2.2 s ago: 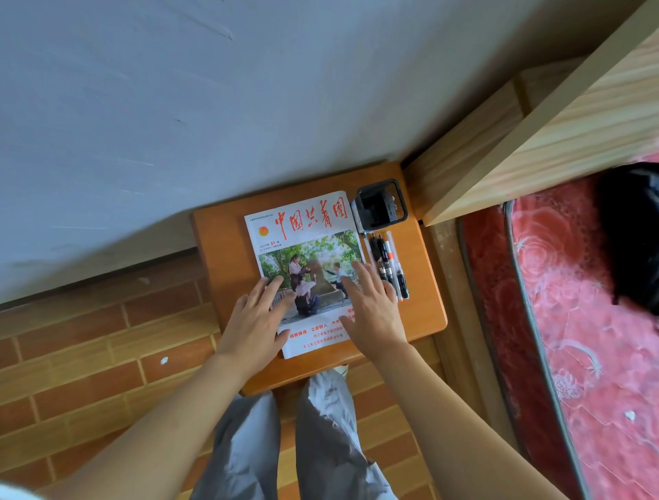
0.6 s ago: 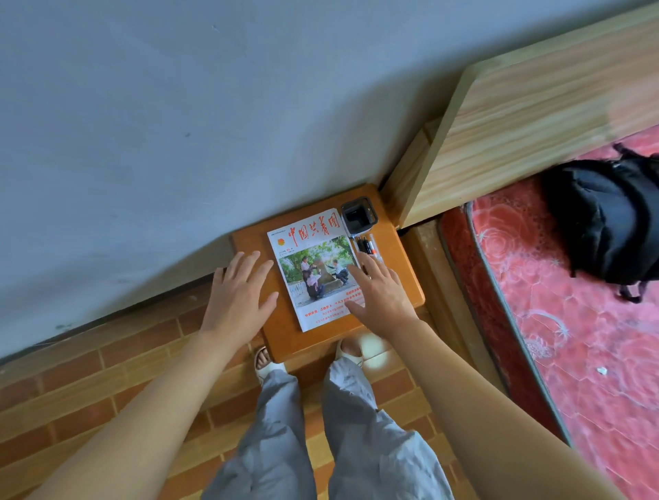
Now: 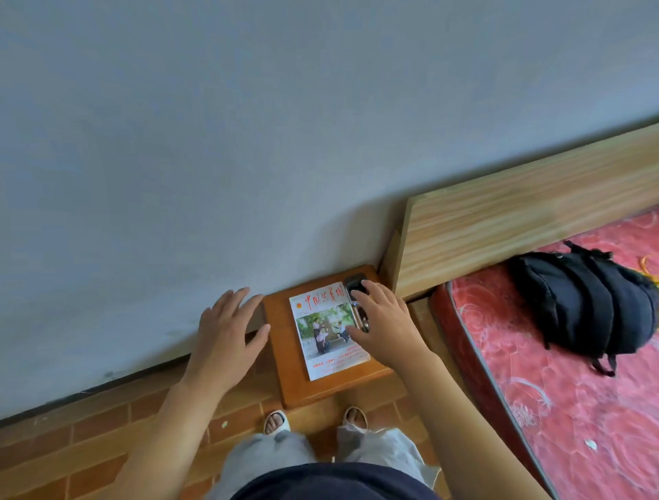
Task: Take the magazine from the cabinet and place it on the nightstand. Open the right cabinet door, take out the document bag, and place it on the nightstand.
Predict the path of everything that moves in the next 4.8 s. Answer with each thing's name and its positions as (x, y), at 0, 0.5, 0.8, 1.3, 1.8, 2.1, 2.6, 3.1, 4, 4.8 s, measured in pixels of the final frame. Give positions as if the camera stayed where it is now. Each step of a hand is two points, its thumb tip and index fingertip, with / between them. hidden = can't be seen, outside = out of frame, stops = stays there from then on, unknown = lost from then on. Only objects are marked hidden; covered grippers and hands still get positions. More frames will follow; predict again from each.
left hand: (266, 322)/(260, 298) (153, 373)/(136, 345) (30, 467)/(7, 433) outside unknown
right hand: (345, 322)/(353, 285) (268, 329)/(266, 292) (178, 378)/(174, 332) outside outside unknown

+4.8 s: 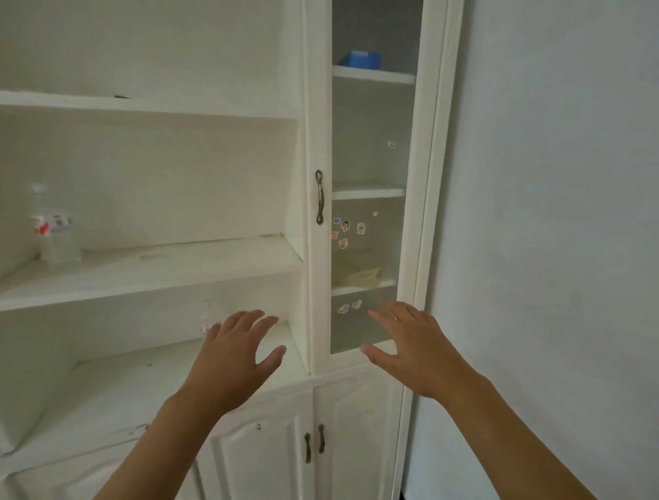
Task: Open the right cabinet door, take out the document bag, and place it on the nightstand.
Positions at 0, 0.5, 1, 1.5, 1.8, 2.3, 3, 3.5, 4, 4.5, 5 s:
left hand: (282, 347)/(277, 317) (275, 277)/(276, 259) (281, 275)/(281, 261) (284, 273)/(282, 260) (281, 270)/(280, 261) (279, 270)/(279, 262) (318, 267)/(322, 250) (356, 278)/(363, 260) (402, 290)/(416, 268) (461, 291)/(477, 272) (483, 288)/(497, 267)
right hand: (364, 342)/(368, 305) (320, 253)/(328, 228) (312, 210)/(318, 184) (317, 199)/(313, 175) (318, 199)/(313, 174) (319, 201)/(314, 174) (330, 204)/(330, 177) (375, 221)/(368, 199) (432, 228)/(434, 207) (506, 234)/(508, 207) (541, 236)/(541, 210)

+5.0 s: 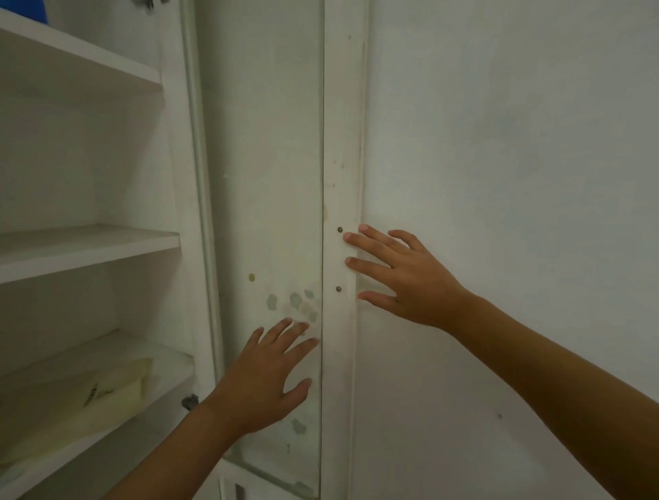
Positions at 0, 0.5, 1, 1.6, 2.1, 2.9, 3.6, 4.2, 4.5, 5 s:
pale yellow document bag: (72, 407) (72, 407) (72, 407) (72, 407) (72, 407) (48, 405) (54, 408) (68, 391) (63, 397) (52, 433)
left hand: (311, 376)/(317, 335) (298, 382)/(303, 342) (149, 494)/(166, 440) outside (72, 469)/(67, 428) (83, 455)/(76, 430) (63, 455)/(77, 435) (92, 437)/(86, 413) (76, 451)/(90, 427) (42, 486)/(72, 449)
right hand: (359, 290)/(350, 257) (349, 310)/(343, 284) (251, 406)/(245, 373) (126, 498)/(131, 458) (115, 392)/(111, 372) (97, 402)/(91, 388) (149, 423)/(117, 410) (130, 407)/(117, 412) (119, 405)/(117, 404) (110, 404)/(116, 386)

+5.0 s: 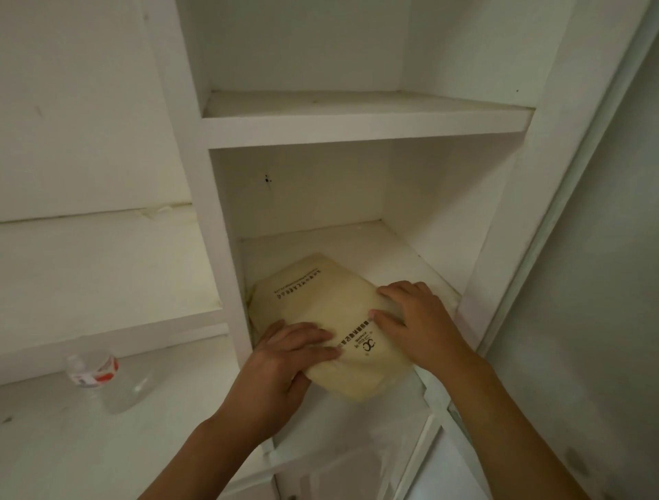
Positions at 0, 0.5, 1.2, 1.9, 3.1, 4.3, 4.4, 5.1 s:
pale yellow document bag: (327, 323) (331, 325) (337, 345) (341, 349) outside hidden hidden hidden
left hand: (313, 362)/(338, 344) (313, 370)/(331, 337) (282, 383)/(308, 358) (329, 371)/(320, 340) outside unknown
right hand: (372, 310)/(378, 290) (383, 326)/(387, 304) (379, 339)/(381, 304) (375, 348)/(379, 309) outside/(330, 482) unknown

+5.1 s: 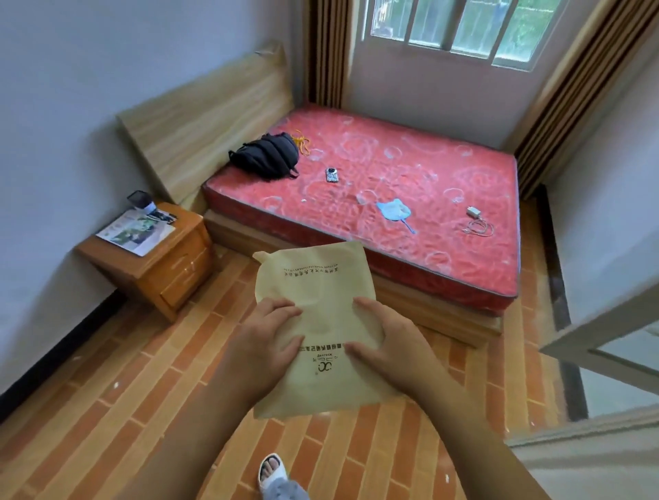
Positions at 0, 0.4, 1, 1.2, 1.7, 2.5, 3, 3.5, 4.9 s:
pale yellow document bag: (320, 326) (241, 247) (222, 176) (211, 165) (153, 167) (98, 164) (111, 183) (127, 220) (127, 221)
left hand: (300, 341)/(300, 315) (222, 257)/(223, 241) (211, 184)/(206, 174) (201, 173)/(195, 164) (144, 174)/(138, 167) (90, 171)/(86, 166) (105, 191)/(102, 187) (121, 229)/(121, 225) (132, 244)/(124, 237)
right hand: (348, 343)/(357, 295) (265, 255)/(273, 222) (242, 172)/(240, 151) (230, 161)/(225, 144) (170, 161)/(161, 146) (116, 157)/(109, 148) (130, 178)/(120, 172) (144, 215)/(133, 209) (153, 225)/(144, 221)

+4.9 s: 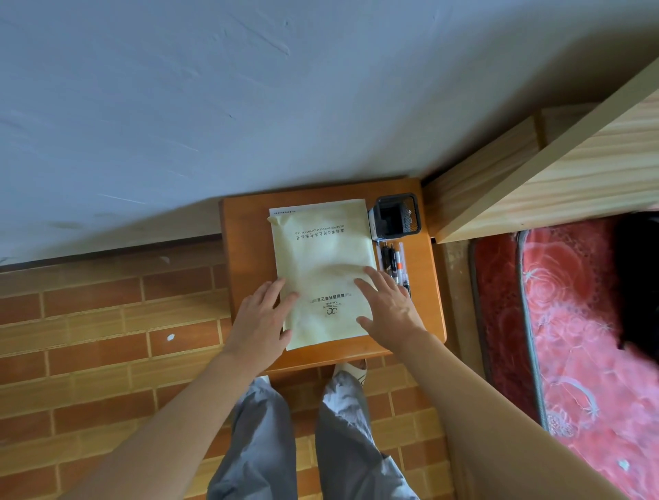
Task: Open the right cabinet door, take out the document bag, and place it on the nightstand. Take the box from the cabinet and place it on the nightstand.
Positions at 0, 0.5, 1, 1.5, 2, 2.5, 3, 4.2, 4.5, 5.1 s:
left hand: (291, 330)/(295, 293) (272, 305)/(264, 262) (141, 445)/(81, 295) unknown
right hand: (358, 315)/(356, 278) (386, 306)/(397, 255) (544, 372)/(557, 245) unknown

